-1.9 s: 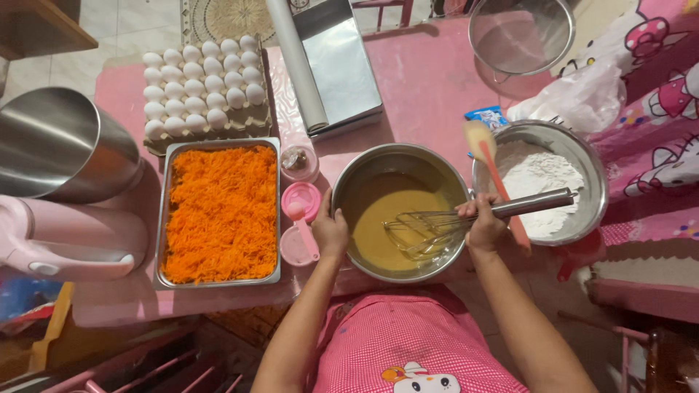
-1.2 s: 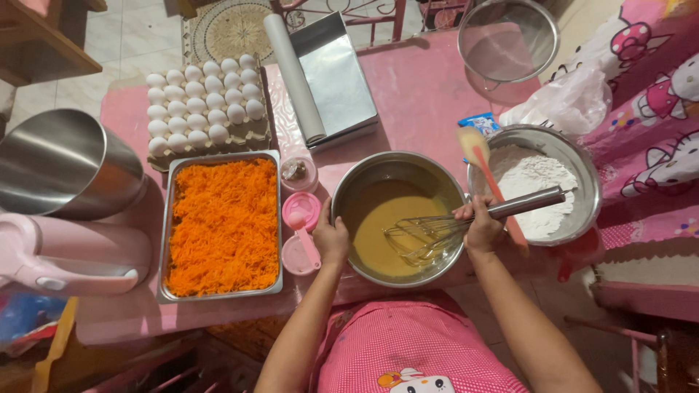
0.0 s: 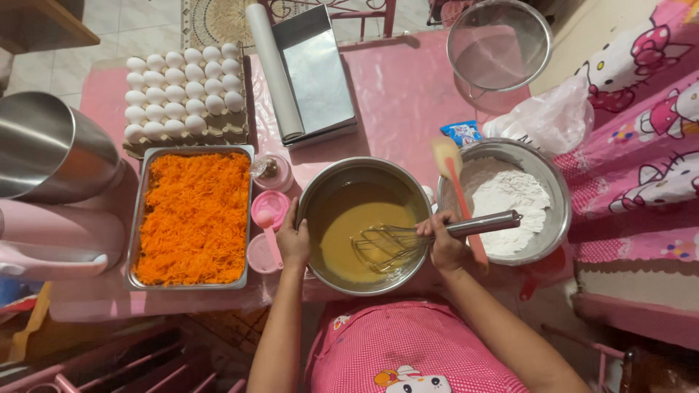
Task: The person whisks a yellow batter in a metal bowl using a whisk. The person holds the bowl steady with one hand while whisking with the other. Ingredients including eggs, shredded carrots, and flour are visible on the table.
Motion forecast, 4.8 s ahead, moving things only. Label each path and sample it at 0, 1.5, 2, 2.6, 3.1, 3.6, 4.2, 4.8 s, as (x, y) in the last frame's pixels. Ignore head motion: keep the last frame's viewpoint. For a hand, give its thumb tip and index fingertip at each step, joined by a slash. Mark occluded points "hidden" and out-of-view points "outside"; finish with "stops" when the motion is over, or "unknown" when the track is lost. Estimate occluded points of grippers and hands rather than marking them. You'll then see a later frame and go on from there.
metal balloon whisk: (439, 231) (415, 202) (459, 212) (427, 195) (442, 197) (419, 219) (412, 227) (469, 208)
right hand: (435, 213)/(435, 225) (423, 178)/(417, 190) (471, 183)/(469, 198) (442, 172)/(433, 186) (434, 175)/(435, 189) (410, 201)/(414, 210) (410, 205)/(410, 215) (485, 181)/(483, 196)

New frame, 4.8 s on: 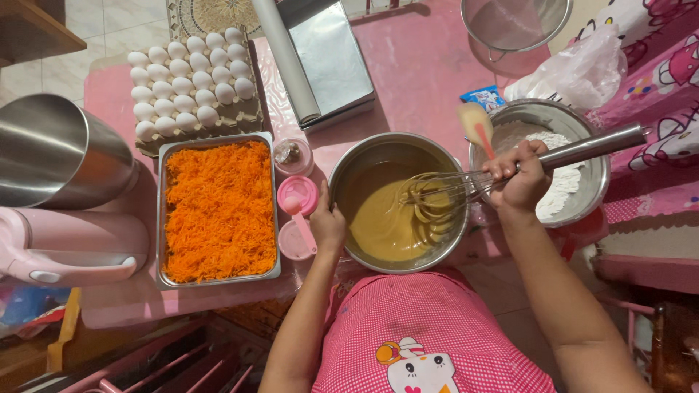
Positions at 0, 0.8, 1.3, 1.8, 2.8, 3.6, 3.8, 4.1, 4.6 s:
metal balloon whisk: (511, 169) (438, 183) (427, 168) (462, 161) (444, 185) (484, 189) (516, 182) (517, 182) (492, 168)
right hand: (527, 139)/(525, 155) (422, 167)/(427, 174) (430, 145)/(427, 157) (470, 134)/(469, 145) (429, 166)/(433, 175) (485, 160)/(489, 164) (528, 149)/(528, 162) (532, 151)/(532, 165) (500, 143)/(501, 153)

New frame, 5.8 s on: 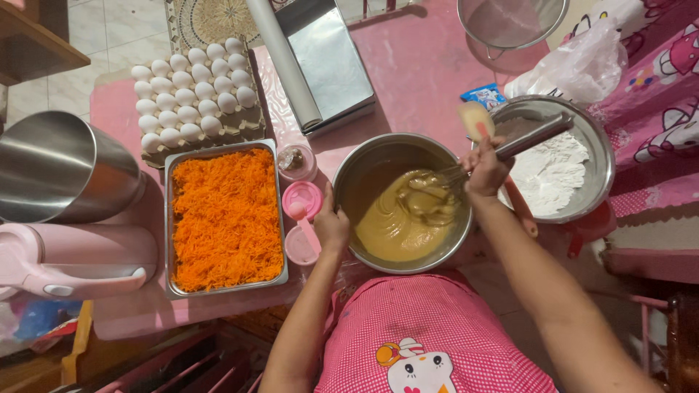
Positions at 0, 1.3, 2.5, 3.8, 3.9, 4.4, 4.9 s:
metal balloon whisk: (481, 164) (440, 191) (536, 197) (435, 172) (435, 180) (455, 159) (487, 168)
right hand: (485, 135)/(484, 146) (431, 173)/(437, 182) (558, 170)/(558, 182) (438, 145)/(430, 160) (426, 158)/(426, 168) (454, 132)/(457, 142) (473, 145)/(479, 160)

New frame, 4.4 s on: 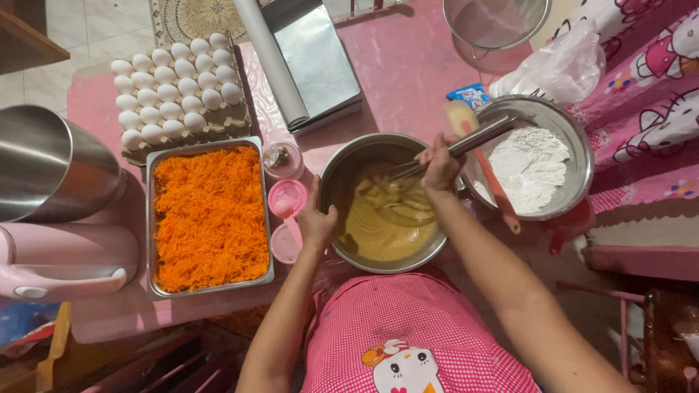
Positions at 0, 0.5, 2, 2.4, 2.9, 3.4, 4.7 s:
metal balloon whisk: (441, 157) (472, 167) (419, 176) (469, 178) (430, 191) (467, 164) (466, 198)
left hand: (335, 209)/(318, 174) (327, 214)/(317, 180) (327, 208)/(316, 176) (324, 201)/(316, 178) (324, 194)/(326, 189) (325, 195)/(327, 193) (325, 206)/(314, 181)
right hand: (441, 131)/(443, 141) (459, 144)/(465, 158) (419, 151)/(421, 160) (462, 149)/(464, 163) (417, 168)/(419, 180) (476, 136)/(474, 143) (475, 173)/(467, 187)

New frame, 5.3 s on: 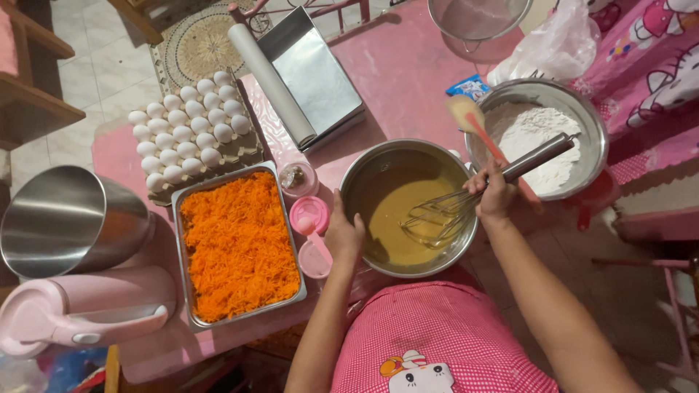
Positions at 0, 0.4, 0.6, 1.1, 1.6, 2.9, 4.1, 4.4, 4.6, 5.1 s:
metal balloon whisk: (489, 184) (485, 190) (482, 187) (478, 184) (478, 182) (436, 165) (479, 136) (446, 178) (473, 172) (511, 147)
right hand: (492, 158)/(488, 174) (490, 165)/(486, 180) (483, 163)/(483, 173) (476, 156)/(477, 166) (476, 157)/(478, 167) (436, 141)/(434, 152) (470, 114)/(471, 122) (434, 157)/(436, 166) (466, 149)/(469, 156) (521, 113)/(519, 130)

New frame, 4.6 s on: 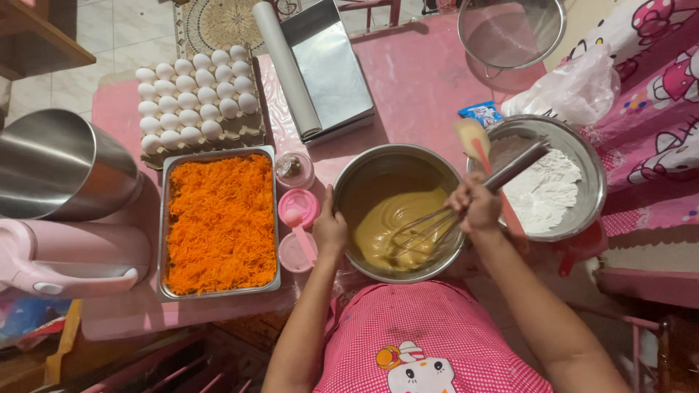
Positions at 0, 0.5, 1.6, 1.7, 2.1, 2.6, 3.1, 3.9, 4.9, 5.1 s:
metal balloon whisk: (470, 200) (511, 183) (443, 191) (438, 201) (493, 192) (444, 214) (515, 183) (486, 180) (447, 191) (469, 205)
left hand: (336, 212)/(331, 185) (336, 213)/(331, 186) (332, 206)/(335, 197) (334, 204)/(339, 201) (334, 205)/(338, 209) (333, 205)/(338, 204) (334, 206)/(339, 205) (335, 211)/(337, 215) stops
right hand: (467, 176)/(469, 183) (528, 152)/(523, 168) (440, 168)/(439, 179) (429, 182)/(431, 194) (486, 163)/(487, 178) (431, 196)/(434, 209) (520, 154)/(519, 163) (476, 156)/(478, 163) (442, 168)/(443, 182) (460, 184)/(461, 193)

